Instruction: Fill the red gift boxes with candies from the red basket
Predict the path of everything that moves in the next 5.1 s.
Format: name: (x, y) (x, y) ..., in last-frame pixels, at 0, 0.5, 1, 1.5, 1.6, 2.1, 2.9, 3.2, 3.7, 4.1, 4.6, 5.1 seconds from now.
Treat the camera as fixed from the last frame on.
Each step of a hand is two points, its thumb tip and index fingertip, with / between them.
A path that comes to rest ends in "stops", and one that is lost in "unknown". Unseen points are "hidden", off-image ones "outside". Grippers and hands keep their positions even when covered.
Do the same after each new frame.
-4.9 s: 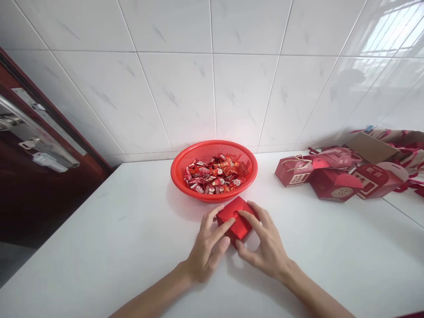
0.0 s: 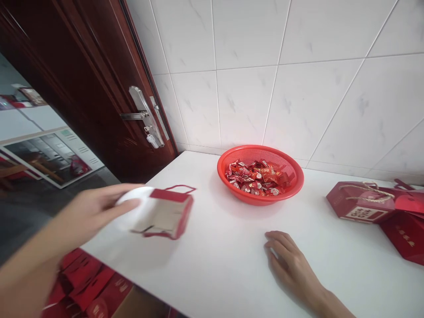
red gift box with cord handles: (161, 213) (242, 233) (245, 228) (232, 226) (240, 226) (247, 243) (255, 233) (259, 229) (254, 228) stops
left hand: (163, 193)/(159, 187) (232, 208)/(230, 214) (240, 216)/(247, 202) (241, 207)/(246, 201) (248, 207)/(248, 203) (257, 217)/(264, 215) (229, 215)/(243, 210) (235, 212)/(244, 208) (247, 172)/(250, 172) (257, 176)/(255, 172) (263, 170)/(257, 171) (264, 168)/(259, 168)
right hand: (272, 251)/(265, 251) (280, 245)/(278, 224) (262, 245)/(267, 215) (265, 228)/(259, 218) (266, 228)/(260, 218) (261, 234)/(264, 211) (281, 222)/(272, 208) (289, 214)/(279, 207) (284, 213)/(279, 214) (279, 214)/(275, 215) stops

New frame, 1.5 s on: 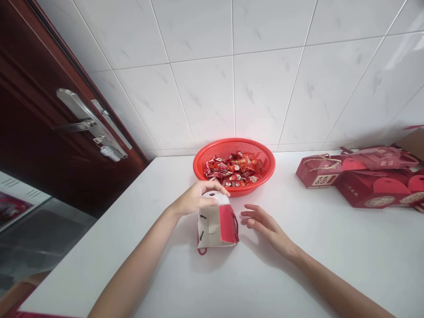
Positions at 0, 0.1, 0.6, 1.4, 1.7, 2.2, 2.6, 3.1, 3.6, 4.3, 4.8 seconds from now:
red gift box with cord handles: (217, 225) (224, 223) (234, 237) (241, 225) (243, 220) (238, 220) stops
handful of red wrapped candies: hidden hidden hidden hidden hidden hidden hidden hidden (236, 161) (222, 167) (218, 154)
left hand: (222, 204)/(226, 197) (229, 202)/(228, 199) (239, 210)/(245, 206) (213, 215)/(226, 206) (218, 210)/(226, 204) (224, 168)/(227, 167) (235, 169)/(233, 166) (239, 163)/(234, 164) (240, 160)/(235, 161) (227, 164)/(224, 166) (224, 144)/(228, 153)
right hand: (248, 217)/(242, 209) (249, 217)/(243, 209) (244, 225)/(245, 201) (261, 207)/(251, 197) (267, 198)/(258, 194) (264, 198)/(260, 200) (260, 200)/(257, 202) (259, 201)/(256, 203) stops

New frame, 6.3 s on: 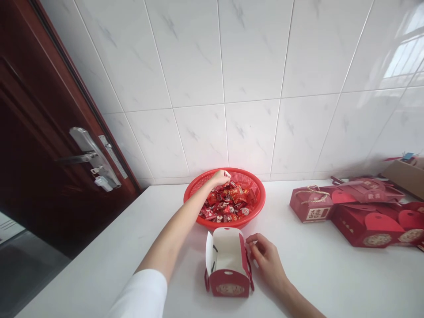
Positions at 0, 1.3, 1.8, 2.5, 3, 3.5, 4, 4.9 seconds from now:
handful of red wrapped candies: (229, 181) hidden hidden (226, 186) (220, 203) (210, 198) (222, 199) (215, 204)

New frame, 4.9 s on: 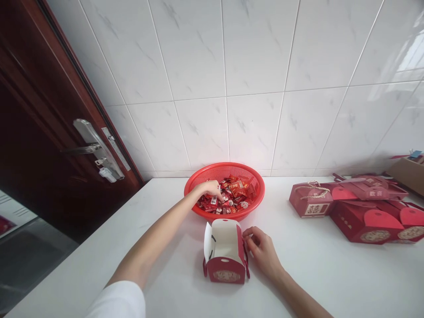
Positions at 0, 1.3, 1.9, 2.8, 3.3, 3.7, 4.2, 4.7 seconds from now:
red gift box with cord handles: (226, 254) (226, 254) (226, 254) (231, 262) (232, 261) (231, 268) (231, 273) (230, 273)
handful of red wrapped candies: (215, 198) (222, 204) (220, 204) (222, 236) (223, 237) (223, 231) (227, 251) (224, 252)
left hand: (225, 197)/(218, 197) (230, 214)/(226, 203) (230, 208)/(228, 201) (221, 240)/(225, 241) (223, 242)/(225, 240) (236, 223)/(238, 223) (236, 244)/(232, 252) (244, 238)/(239, 253)
right hand: (248, 238)/(244, 241) (248, 239)/(244, 241) (245, 213)/(245, 210) (246, 238)/(241, 232) (243, 240)/(245, 231) (243, 240)/(244, 233) (244, 240)/(246, 236) (244, 239)/(245, 237)

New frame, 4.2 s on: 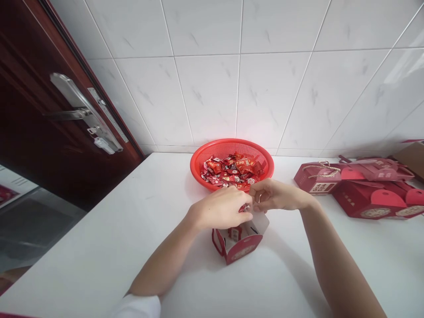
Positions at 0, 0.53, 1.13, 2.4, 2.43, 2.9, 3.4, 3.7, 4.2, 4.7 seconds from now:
red gift box with cord handles: (239, 239) (238, 239) (238, 238) (242, 239) (241, 238) (234, 231) (234, 226) (233, 226) (234, 222) (239, 226)
left hand: (247, 215)/(243, 222) (256, 210)/(251, 223) (260, 204)/(247, 219) (230, 236)/(234, 244) (230, 236)/(234, 244) (223, 225)/(228, 229) (224, 216)/(234, 223) (218, 222)/(225, 232) (222, 210)/(230, 207) (242, 234)/(244, 203)
right hand: (255, 212)/(256, 208) (254, 211)/(255, 209) (255, 211)/(257, 210) (260, 217)/(257, 219) (260, 216)/(257, 218) (262, 214)/(260, 216) (262, 215)/(261, 216) (262, 215)/(261, 216) (257, 208)/(259, 211) (249, 217)/(250, 224)

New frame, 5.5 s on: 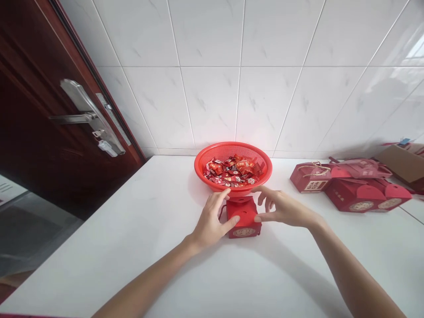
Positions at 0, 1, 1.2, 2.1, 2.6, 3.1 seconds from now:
red gift box with cord handles: (242, 217) (241, 222) (242, 221) (240, 223) (251, 217) (298, 204)
left hand: (236, 215)/(231, 190) (237, 222)/(233, 211) (238, 226)/(233, 205) (234, 215)/(232, 206) (234, 222)/(240, 208) (231, 219)/(235, 217)
right hand: (252, 218)/(250, 196) (249, 215)/(249, 202) (252, 215)/(256, 203) (226, 247)/(229, 216) (242, 222)/(237, 214) (298, 194)/(294, 195)

